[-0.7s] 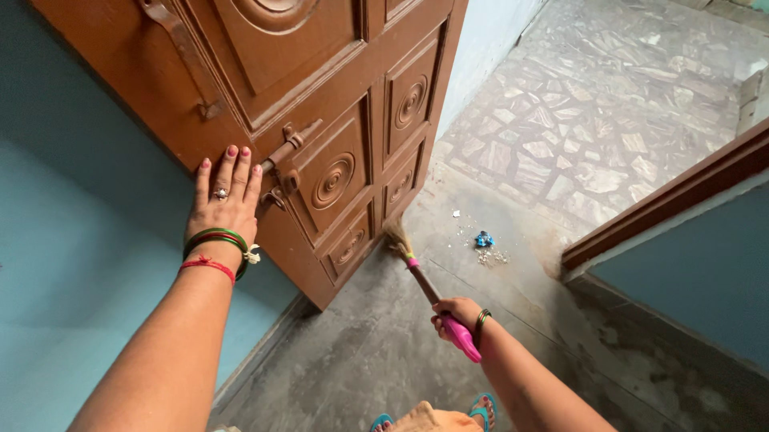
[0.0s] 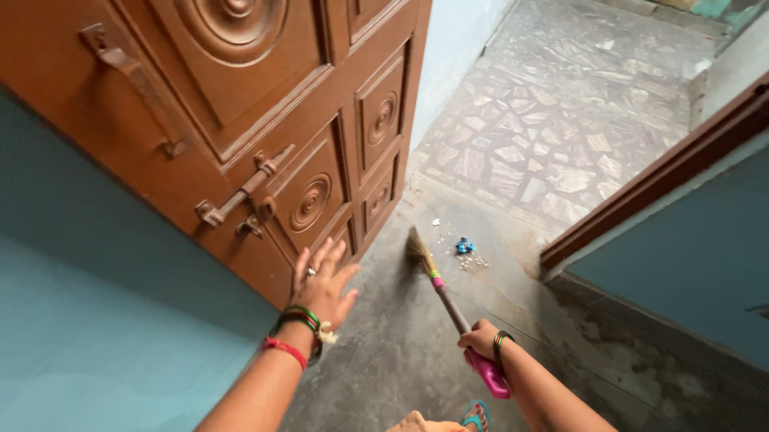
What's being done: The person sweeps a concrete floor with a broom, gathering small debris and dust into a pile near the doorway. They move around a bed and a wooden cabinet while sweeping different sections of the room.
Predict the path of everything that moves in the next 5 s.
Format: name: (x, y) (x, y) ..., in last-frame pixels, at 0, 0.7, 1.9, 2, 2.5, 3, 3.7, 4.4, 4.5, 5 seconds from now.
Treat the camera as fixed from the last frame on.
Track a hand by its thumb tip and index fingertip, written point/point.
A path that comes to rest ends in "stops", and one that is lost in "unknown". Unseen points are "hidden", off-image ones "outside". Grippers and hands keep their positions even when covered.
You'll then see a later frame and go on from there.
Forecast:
grass broom with pink handle: (449, 305) (501, 331) (538, 359) (539, 350) (532, 339) (502, 324) (506, 319) (482, 316) (488, 325) (471, 310)
left hand: (354, 292)/(355, 265) (423, 324)/(423, 305) (466, 332)/(465, 316) (469, 332)/(467, 316) (450, 325)/(450, 309) (411, 298)/(413, 284) (392, 296)/(396, 282) (383, 299)/(387, 287) (393, 300)/(396, 288) (391, 299)/(396, 286)
right hand: (459, 342)/(467, 340) (524, 382)/(526, 363) (596, 428)/(584, 406) (584, 416)/(577, 396) (574, 412)/(573, 385) (474, 334)/(473, 338) (496, 369)/(506, 359) (475, 359)/(479, 357) (473, 359)/(476, 359) (469, 354)/(470, 355)

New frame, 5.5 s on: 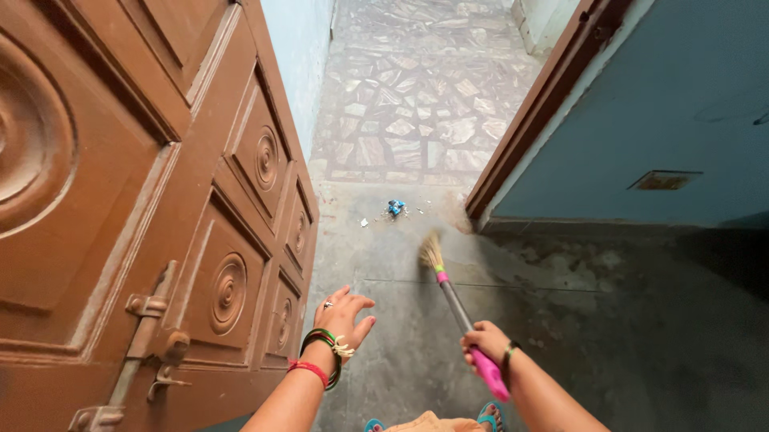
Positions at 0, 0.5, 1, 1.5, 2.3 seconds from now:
grass broom with pink handle: (455, 306) (491, 297) (493, 287) (482, 260) (476, 245)
left hand: (371, 321)/(370, 307) (375, 316)/(374, 301) (409, 286)/(406, 272) (411, 279)/(406, 266) (408, 280)/(401, 270)
right hand: (463, 340)/(466, 332) (491, 331)/(497, 317) (493, 319)/(496, 312) (484, 291)/(490, 277) (486, 276)/(486, 266)

